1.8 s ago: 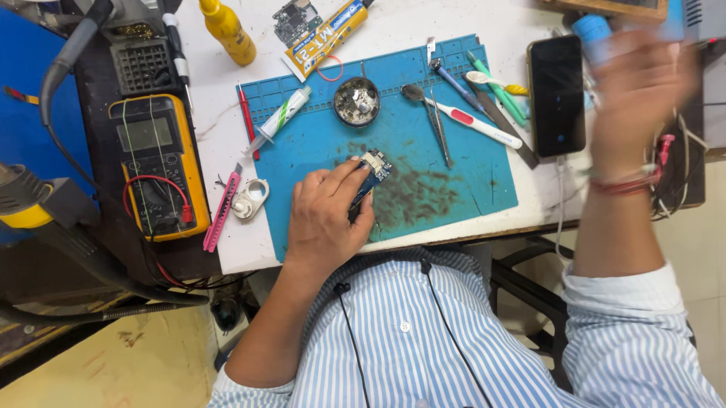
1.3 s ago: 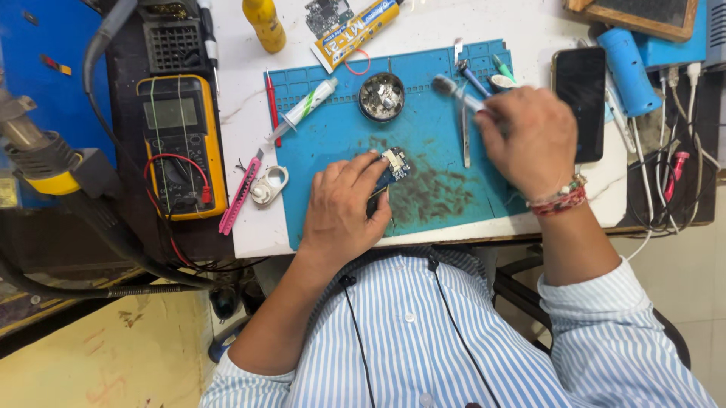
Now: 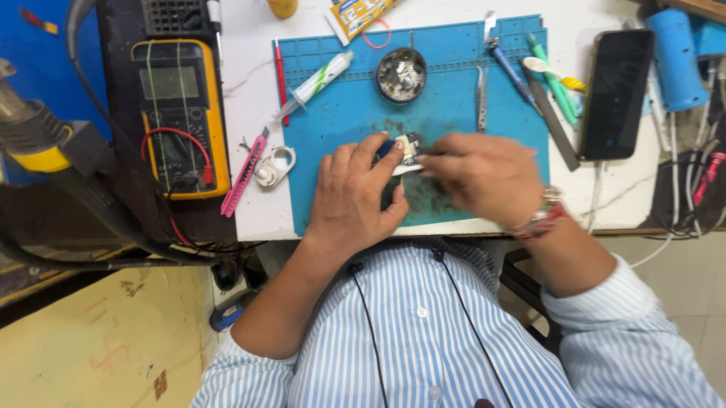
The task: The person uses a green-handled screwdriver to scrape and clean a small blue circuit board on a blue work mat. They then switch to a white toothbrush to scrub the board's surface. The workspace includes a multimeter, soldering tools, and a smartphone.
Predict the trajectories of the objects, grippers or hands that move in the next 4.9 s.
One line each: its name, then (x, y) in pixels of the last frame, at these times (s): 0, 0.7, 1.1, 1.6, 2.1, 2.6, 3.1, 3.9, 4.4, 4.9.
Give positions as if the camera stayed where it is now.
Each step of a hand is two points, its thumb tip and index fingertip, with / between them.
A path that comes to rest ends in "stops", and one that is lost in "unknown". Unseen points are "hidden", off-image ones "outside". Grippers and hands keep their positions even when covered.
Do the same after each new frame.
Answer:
small blue circuit board: (402, 156) (404, 162) (405, 165) (401, 173) (400, 168) (401, 170) (403, 172) (400, 173) (403, 170) (410, 174)
white and red toothbrush: (427, 167) (480, 152) (455, 143) (466, 166) (473, 148) (482, 145) (467, 180) (456, 193) (466, 152) (457, 179)
left hand: (398, 193)/(398, 148) (400, 190)/(397, 148) (398, 182)/(401, 143) (388, 175)/(397, 141) (386, 178)/(398, 139) (386, 172)/(398, 137) (387, 164)/(398, 141) (379, 168)/(399, 144) (387, 174)/(376, 156) (411, 192)/(402, 164)
right hand: (447, 172)/(431, 162) (484, 160)/(486, 147) (450, 154)/(449, 137) (442, 174)/(423, 162) (444, 168)/(421, 161) (449, 155)/(432, 143) (445, 192)/(429, 181) (436, 210)/(414, 204) (461, 164)/(460, 155) (458, 190)/(461, 173)

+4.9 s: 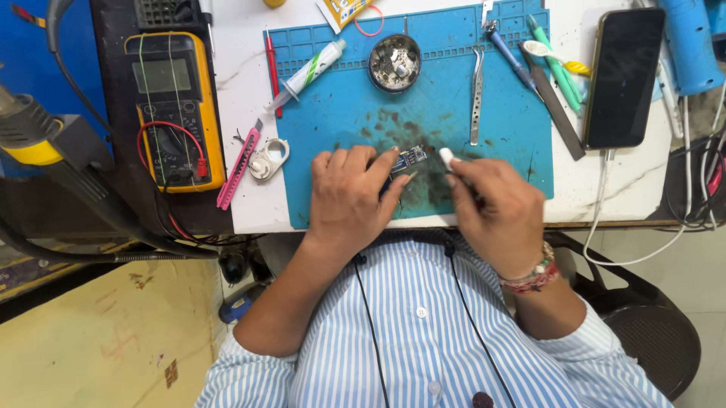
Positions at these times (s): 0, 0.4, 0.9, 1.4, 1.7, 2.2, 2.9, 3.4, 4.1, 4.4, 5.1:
white and red toothbrush: (453, 165) (428, 162) (422, 155) (418, 148) (417, 153) (415, 148) (422, 167) (416, 151) (423, 172) (424, 171) (415, 153)
right hand: (454, 177)/(456, 159) (430, 180)/(423, 159) (430, 183)/(420, 159) (429, 179)/(417, 154) (430, 186)/(416, 159) (427, 179)/(415, 155) (430, 186)/(417, 161) (429, 181)/(418, 157) (429, 185)/(419, 164) (431, 187)/(420, 164) (428, 182)/(417, 159)

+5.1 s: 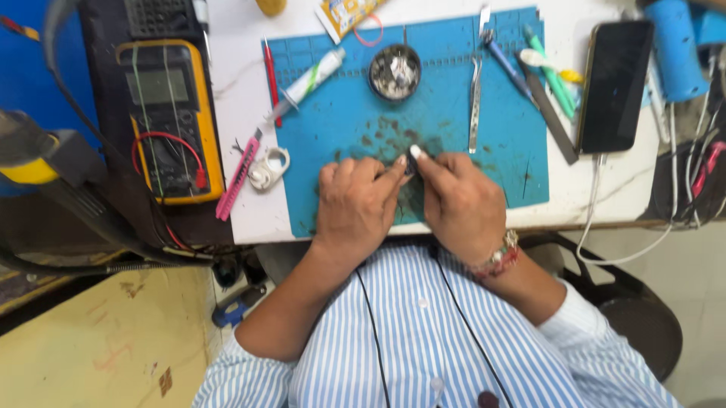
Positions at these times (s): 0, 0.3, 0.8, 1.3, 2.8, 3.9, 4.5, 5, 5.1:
white and red toothbrush: (420, 156) (416, 153) (427, 173) (425, 160) (417, 161) (437, 173) (431, 171) (426, 164) (428, 172)
right hand: (433, 185)/(422, 162) (430, 183)/(419, 160) (432, 188)/(423, 167) (435, 191)/(424, 167) (429, 193)/(413, 163) (440, 189)/(439, 171) (435, 188)/(427, 166) stops

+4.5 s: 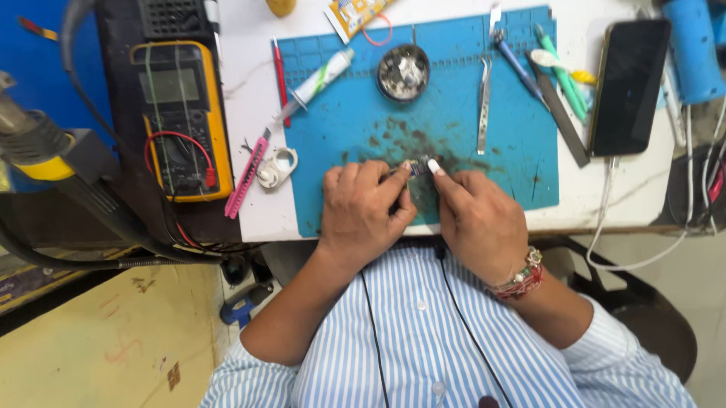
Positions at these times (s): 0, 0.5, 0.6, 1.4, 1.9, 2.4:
white and red toothbrush: (437, 171) (432, 164) (434, 172) (471, 185) (421, 189) (399, 186)
left hand: (409, 193)/(409, 167) (403, 193)/(407, 167) (403, 191)/(407, 165) (400, 215)/(382, 170) (398, 210)/(389, 172) (397, 208)/(385, 168)
right hand: (440, 188)/(432, 166) (440, 194)/(431, 171) (439, 192)/(429, 168) (474, 198)/(472, 184) (437, 206)/(423, 184) (422, 208)/(407, 188)

